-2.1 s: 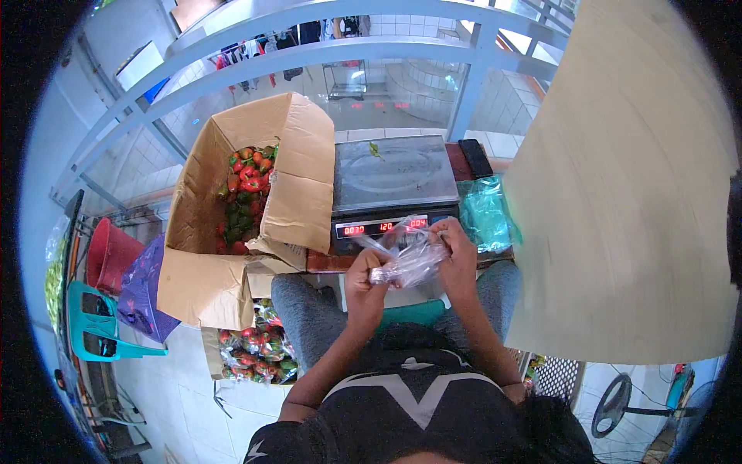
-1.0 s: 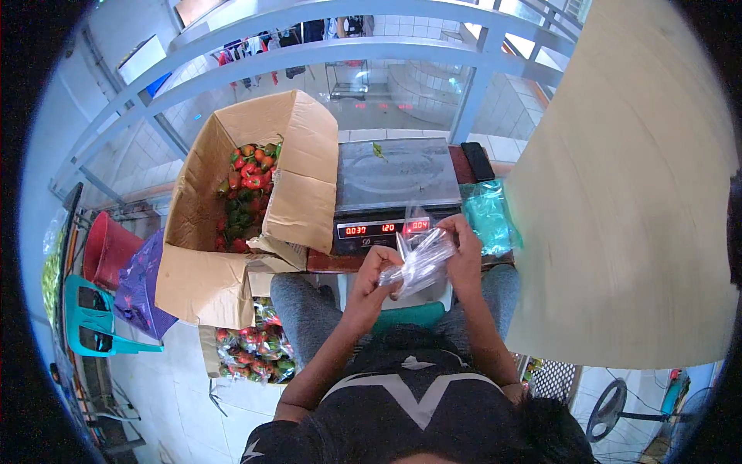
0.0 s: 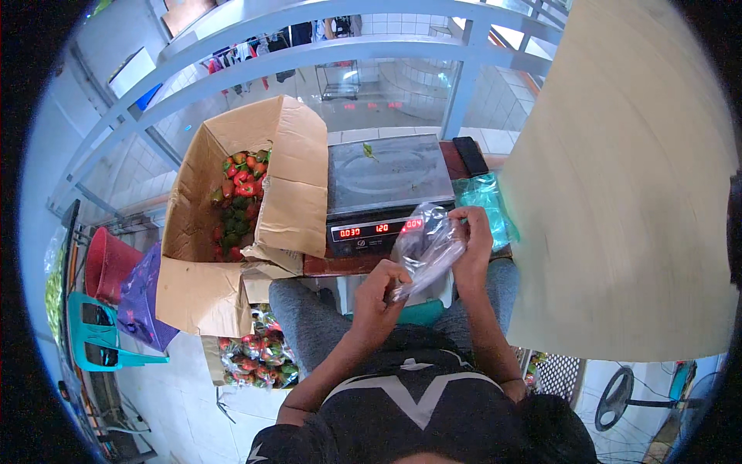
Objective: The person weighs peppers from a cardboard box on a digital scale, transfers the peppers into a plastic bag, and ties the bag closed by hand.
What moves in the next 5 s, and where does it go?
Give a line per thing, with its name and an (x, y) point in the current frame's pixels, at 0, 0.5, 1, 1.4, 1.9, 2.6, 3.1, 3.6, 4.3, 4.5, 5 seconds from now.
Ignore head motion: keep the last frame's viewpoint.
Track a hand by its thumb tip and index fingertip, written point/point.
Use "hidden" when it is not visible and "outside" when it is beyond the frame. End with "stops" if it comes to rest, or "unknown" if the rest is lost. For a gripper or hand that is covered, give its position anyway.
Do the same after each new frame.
clear plastic bag: (425, 252) (377, 258) (392, 253) (403, 249) (458, 267) (449, 271) (442, 275) (447, 272) (441, 275) (443, 275) (437, 273)
left hand: (404, 291)/(403, 278) (343, 244)/(331, 240) (353, 255)/(348, 256) (361, 252)/(355, 248) (224, 160)/(225, 160) (262, 257)/(258, 252) (273, 245)/(273, 238) (289, 224)/(285, 209) (286, 223)/(285, 210) (244, 214)/(241, 199) (275, 272)/(276, 262)
right hand: (456, 221)/(456, 216) (416, 269)/(417, 252) (433, 236)/(434, 228) (451, 242)/(452, 233) (488, 264)/(491, 261) (477, 269)/(481, 266) (469, 270)/(472, 267) (474, 268)/(477, 266) (467, 271)/(472, 268) stops

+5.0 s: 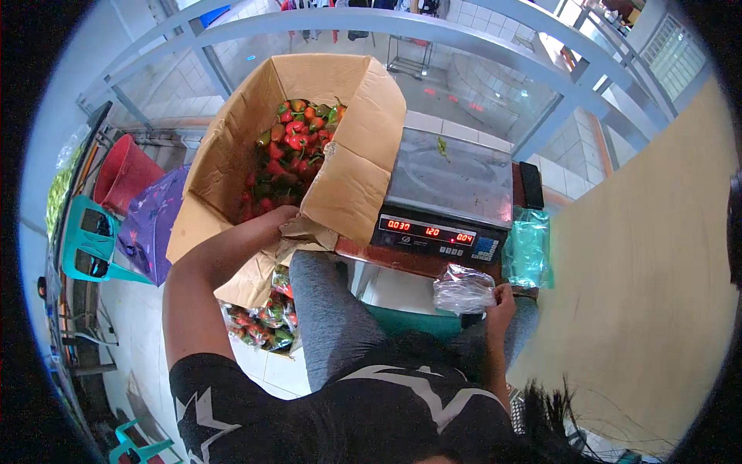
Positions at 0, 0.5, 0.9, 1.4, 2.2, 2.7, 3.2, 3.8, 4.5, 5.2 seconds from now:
long red pepper: hidden hidden hidden hidden hidden hidden hidden (401, 111) (456, 160) (465, 184)
left hand: (302, 233)/(306, 223) (301, 219)/(305, 205) (297, 207)/(301, 190) (269, 161)/(259, 144) (274, 202)/(269, 191) (310, 157)/(304, 148) (324, 156)/(314, 153) (408, 137)/(406, 122) (464, 171)/(447, 144) (440, 123)/(437, 110)

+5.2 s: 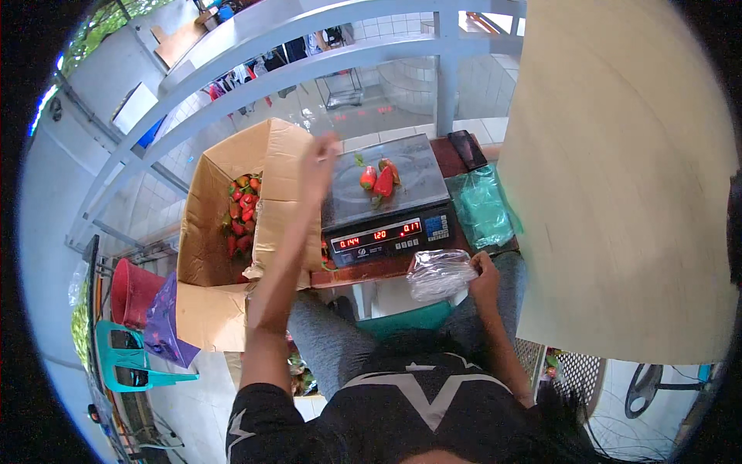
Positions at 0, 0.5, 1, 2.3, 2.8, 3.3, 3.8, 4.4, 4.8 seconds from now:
clear plastic bag: (441, 274) (433, 282) (432, 287) (428, 280) (425, 285) (412, 273) (402, 266) (398, 302) (381, 276)
left hand: (335, 144)/(332, 135) (241, 275)/(235, 277) (270, 271)/(264, 272) (361, 196)/(346, 183) (237, 178)/(240, 174) (387, 286)/(376, 258) (375, 286)/(370, 272) (372, 308)/(365, 288) (358, 284)/(351, 270)
right hand: (469, 267)/(475, 265) (461, 275)/(465, 270) (458, 276)/(464, 275) (457, 274)/(463, 271) (452, 275)/(455, 272) (445, 260)/(449, 254) (427, 255)/(432, 245) (396, 186)/(412, 181) (382, 179)/(404, 176)

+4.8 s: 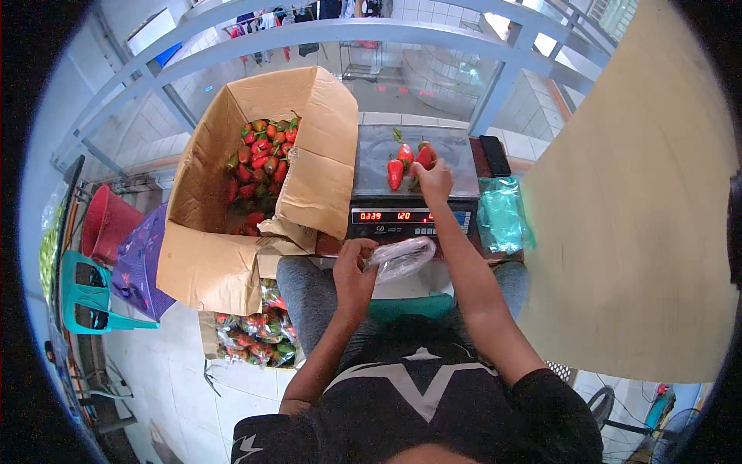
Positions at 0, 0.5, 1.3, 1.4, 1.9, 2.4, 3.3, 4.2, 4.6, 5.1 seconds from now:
clear plastic bag: (401, 259) (404, 248) (403, 246) (403, 249) (396, 265) (387, 271) (387, 256) (392, 262) (386, 263) (372, 257)
long red pepper: (422, 162) (437, 252) (430, 242) (430, 243) (403, 268) (392, 271) (391, 256) (399, 268) (393, 264) (382, 256)
green-brown pepper: (429, 151) (429, 151) (429, 151) (429, 151) (429, 151) (429, 151) (441, 219) hidden hidden hidden
left hand: (374, 262)/(372, 246) (379, 250)/(377, 234) (384, 267)/(381, 252) (383, 268)/(380, 253) (396, 264)/(392, 260) (380, 260)/(380, 261) (379, 249)/(380, 249) (387, 252)/(385, 255) (374, 252)/(375, 257) (360, 245)/(363, 249)
right hand: (411, 162)/(432, 164) (436, 264)/(438, 225) (413, 251)/(430, 233) (412, 251)/(429, 233) (397, 270)/(408, 255) (428, 198)/(432, 195) (436, 230)/(441, 207) (399, 256)/(400, 241) (411, 163)/(403, 151) (414, 163)/(417, 149)

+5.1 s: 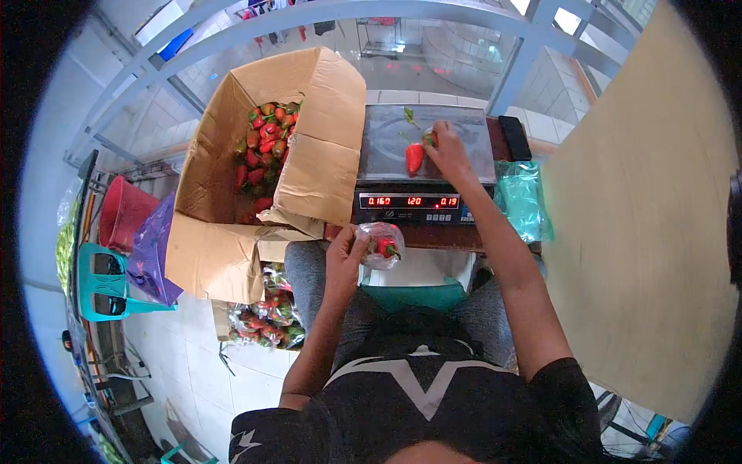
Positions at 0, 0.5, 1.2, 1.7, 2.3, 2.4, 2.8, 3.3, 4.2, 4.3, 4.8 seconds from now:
clear plastic bag: (380, 246) (397, 247) (418, 248) (397, 253) (367, 251) (367, 251) (384, 242) (423, 245) (397, 256) (398, 251) (410, 252)
bright red pepper: (414, 158) (414, 158) (414, 158) (414, 158) (412, 156) (416, 155) (401, 257) (409, 241) hidden hidden hidden
right hand: (431, 145)/(434, 130) (446, 147)/(446, 128) (412, 265)/(412, 246) (411, 244)/(407, 227) (419, 159)/(412, 148) (420, 163)/(419, 150) (401, 263)/(406, 242) (426, 249)/(414, 243) (407, 270)/(409, 256) (414, 265)/(417, 254) (424, 227)/(430, 221)

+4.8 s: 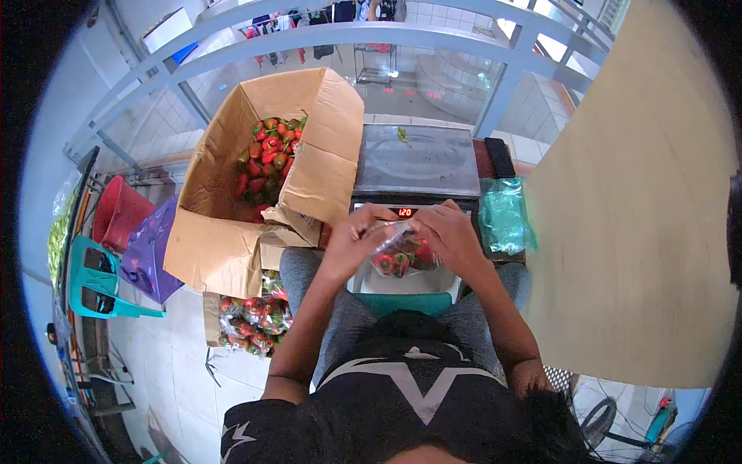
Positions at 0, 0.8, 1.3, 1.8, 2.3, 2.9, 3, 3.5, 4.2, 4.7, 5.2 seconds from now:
clear plastic bag: (401, 251) (394, 242) (405, 260) (417, 237) (416, 246) (403, 224) (403, 226) (423, 230) (397, 262) (401, 244) (437, 241)
left hand: (390, 230)/(390, 217) (365, 209)/(365, 201) (413, 236)/(424, 218) (407, 233)/(405, 210) (391, 216)/(377, 163) (423, 241)/(425, 234) (423, 239)/(426, 240) (409, 238)/(408, 252) (389, 264)/(391, 253) (386, 246)/(383, 238) (428, 207)/(429, 207)
right hand: (414, 226)/(419, 223) (403, 245)/(395, 230) (409, 255)/(403, 241) (417, 240)/(409, 245) (416, 244)/(409, 244) (406, 221)/(403, 210) (407, 217)/(403, 207) (480, 157)/(469, 169) (418, 262)/(422, 258) (451, 241)/(462, 241) (435, 211)/(427, 214)

